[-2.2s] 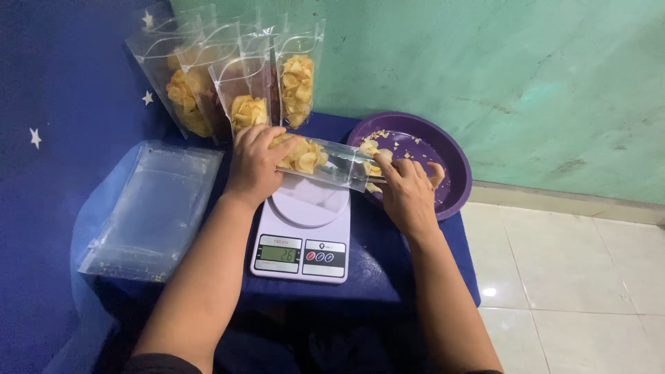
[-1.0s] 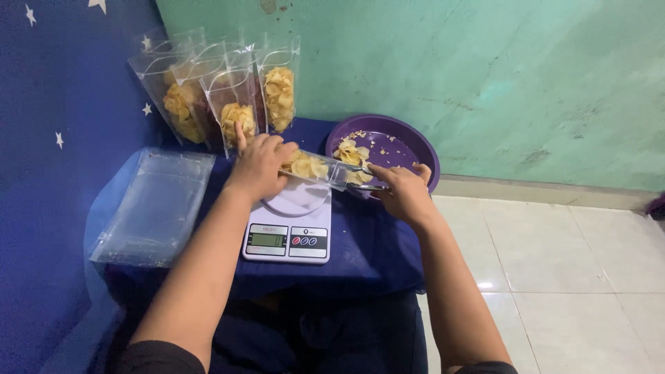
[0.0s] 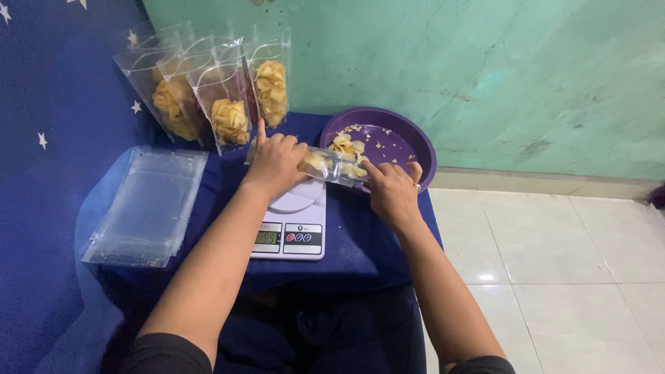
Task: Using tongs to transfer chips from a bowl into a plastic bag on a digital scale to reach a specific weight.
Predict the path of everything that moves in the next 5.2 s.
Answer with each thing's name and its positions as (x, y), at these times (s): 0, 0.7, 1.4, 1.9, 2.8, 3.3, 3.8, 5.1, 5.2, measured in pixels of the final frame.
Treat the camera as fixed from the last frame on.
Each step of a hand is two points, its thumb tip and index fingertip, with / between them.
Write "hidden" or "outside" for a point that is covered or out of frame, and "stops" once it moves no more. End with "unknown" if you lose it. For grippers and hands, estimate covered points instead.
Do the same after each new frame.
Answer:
metal tongs: (364, 173) (384, 174) (394, 175) (390, 183) (380, 182) (380, 182) (381, 183) (403, 188) (404, 187)
clear pouch of yellow chips: (310, 162) (308, 158) (273, 141) (274, 144) (246, 113) (251, 118) (256, 120) (260, 130) (261, 130)
left hand: (309, 171)/(304, 148) (301, 165)/(300, 145) (285, 158)/(277, 131) (280, 189)/(256, 150) (255, 145)/(237, 146) (259, 155)/(241, 140) (266, 151)/(247, 137) stops
right hand: (369, 185)/(363, 165) (391, 188)/(389, 170) (401, 192)/(404, 165) (389, 202)/(404, 179) (383, 204)/(396, 181) (381, 205)/(395, 181) (382, 205)/(395, 181) (425, 203)/(413, 184) (426, 203)/(413, 185)

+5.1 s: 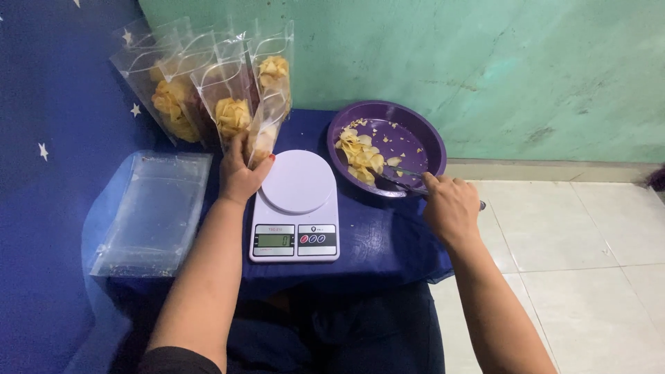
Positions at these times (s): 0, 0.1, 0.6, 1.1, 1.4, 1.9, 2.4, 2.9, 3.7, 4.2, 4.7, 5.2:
metal tongs: (416, 184) (416, 183) (426, 170) (396, 141) (367, 132) (334, 126) (375, 141) (390, 182) (380, 180) stops
clear pouch of yellow chips: (266, 130) (267, 130) (277, 136) (280, 140) (280, 142) (276, 142) (242, 128) (241, 124) (314, 80) stops
clear pouch of yellow chips: (273, 70) (273, 70) (273, 70) (273, 70) (273, 70) (273, 70) (273, 70) (273, 70) (273, 70) (273, 70) (277, 74) (268, 94)
single yellow chip: hidden hidden (379, 139) (332, 128) (311, 130) hidden hidden hidden hidden hidden hidden hidden
left hand: (274, 156)/(250, 133) (274, 157)/(251, 133) (275, 161)/(253, 133) (267, 163)/(253, 134) (266, 165)/(253, 135) (273, 161)/(252, 132) (269, 155)/(233, 132) (261, 160)/(239, 146) (316, 110)/(299, 103) (296, 125)/(283, 116) (272, 102)/(261, 99) (254, 121)/(252, 127)
right hand: (439, 199)/(425, 179) (440, 198)/(426, 180) (441, 187)/(435, 168) (428, 152)/(409, 134) (401, 134)/(377, 125) (361, 133)/(340, 120) (390, 156)/(389, 129) (395, 194)/(401, 176) (391, 195)/(395, 176) stops

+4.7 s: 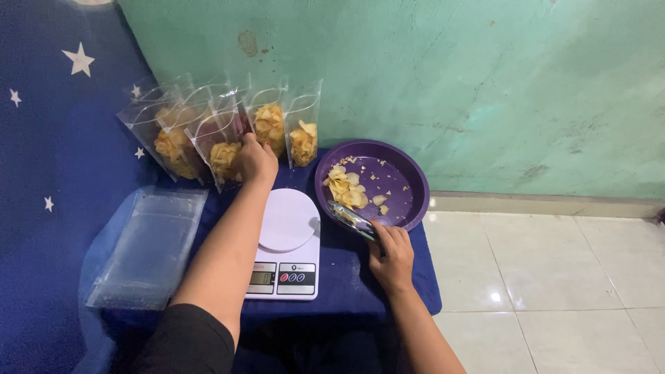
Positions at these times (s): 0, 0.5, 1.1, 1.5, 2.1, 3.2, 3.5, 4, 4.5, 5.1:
metal tongs: (359, 224) (359, 225) (362, 227) (367, 221) (379, 213) (394, 209) (381, 216) (386, 214) (363, 210) (389, 209)
clear pouch of yellow chips: (268, 121) (255, 142) (216, 196) (221, 193) (291, 196) (325, 190) (327, 197) (319, 194) (319, 200) (311, 191)
left hand: (264, 143)/(254, 141) (243, 164)/(241, 169) (227, 236)/(204, 221) (238, 232)/(227, 180) (284, 224)/(283, 172) (308, 208)/(322, 166) (312, 220)/(326, 175) (297, 212)/(305, 170) (304, 218)/(312, 177) (291, 203)/(307, 168)
right hand: (370, 237)/(372, 222) (370, 238)/(373, 223) (372, 241)/(374, 226) (379, 239)/(377, 219) (390, 230)/(384, 203) (402, 229)/(402, 200) (390, 231)/(388, 202) (399, 231)/(400, 203) (378, 222)/(373, 201) (400, 224)/(400, 200)

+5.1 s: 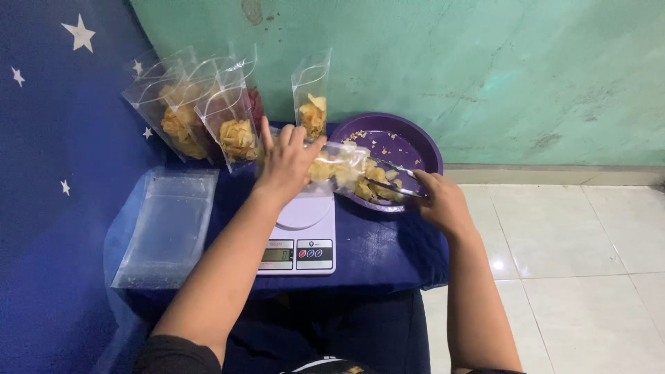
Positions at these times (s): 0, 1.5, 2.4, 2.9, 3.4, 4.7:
metal tongs: (403, 182) (399, 185) (398, 189) (398, 189) (395, 191) (367, 199)
clear pouch of yellow chips: (324, 166) (282, 159) (293, 169) (288, 153) (272, 123) (273, 188)
left hand: (304, 178)/(320, 142) (282, 187)/(280, 148) (235, 191)/(251, 172) (293, 189)/(276, 168) (288, 150)/(267, 140) (260, 188)/(251, 174)
right hand: (414, 197)/(414, 173) (403, 204)/(416, 180) (401, 205)/(416, 185) (401, 207)/(415, 186) (399, 209)/(411, 187) (387, 210)/(379, 192)

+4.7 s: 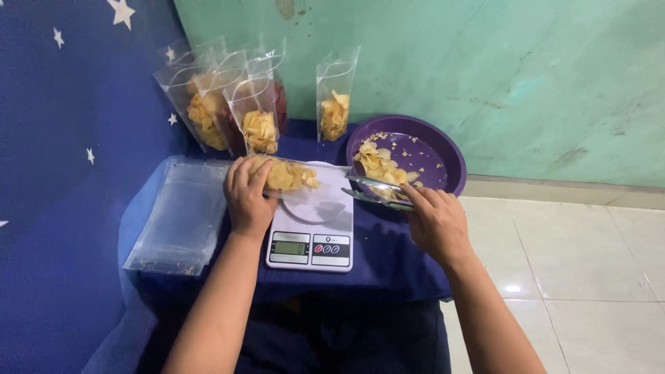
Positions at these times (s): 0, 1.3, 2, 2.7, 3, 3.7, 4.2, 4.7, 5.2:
metal tongs: (390, 194) (365, 186) (420, 186) (380, 188) (360, 186) (384, 176) (425, 182) (411, 224) (402, 220)
clear pouch of yellow chips: (294, 177) (294, 178) (295, 173) (294, 180) (293, 179) (306, 167) (282, 153) (256, 157) (254, 154)
left hand: (280, 178)/(272, 162) (271, 178)/(272, 160) (273, 182)/(268, 160) (274, 174)/(276, 163) (274, 174)/(276, 162) (278, 176)/(285, 149) (280, 181)/(257, 160) (277, 184)/(247, 172) (279, 185)/(244, 172)
right hand: (410, 207)/(403, 187) (382, 199)/(374, 182) (438, 204)/(433, 179) (398, 200)/(387, 179) (377, 192)/(368, 177) (405, 184)/(394, 170) (443, 201)/(438, 177) (431, 232)/(416, 218) (417, 233)/(406, 219)

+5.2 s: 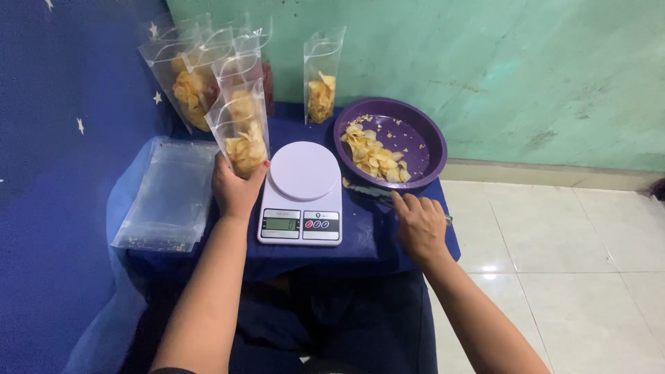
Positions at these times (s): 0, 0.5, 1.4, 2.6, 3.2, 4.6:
metal tongs: (389, 196) (408, 184) (395, 198) (386, 164) stops
clear pouch of yellow chips: (242, 133) (232, 137) (238, 137) (231, 132) (259, 92) (282, 80)
left hand: (268, 165)/(232, 152) (260, 165)/(225, 154) (263, 166)/(229, 152) (257, 160)/(219, 150) (279, 135)/(254, 125) (294, 113)/(284, 119)
right hand: (403, 208)/(392, 195) (421, 201)/(421, 184) (411, 204)/(403, 194) (393, 179)/(399, 165) stops

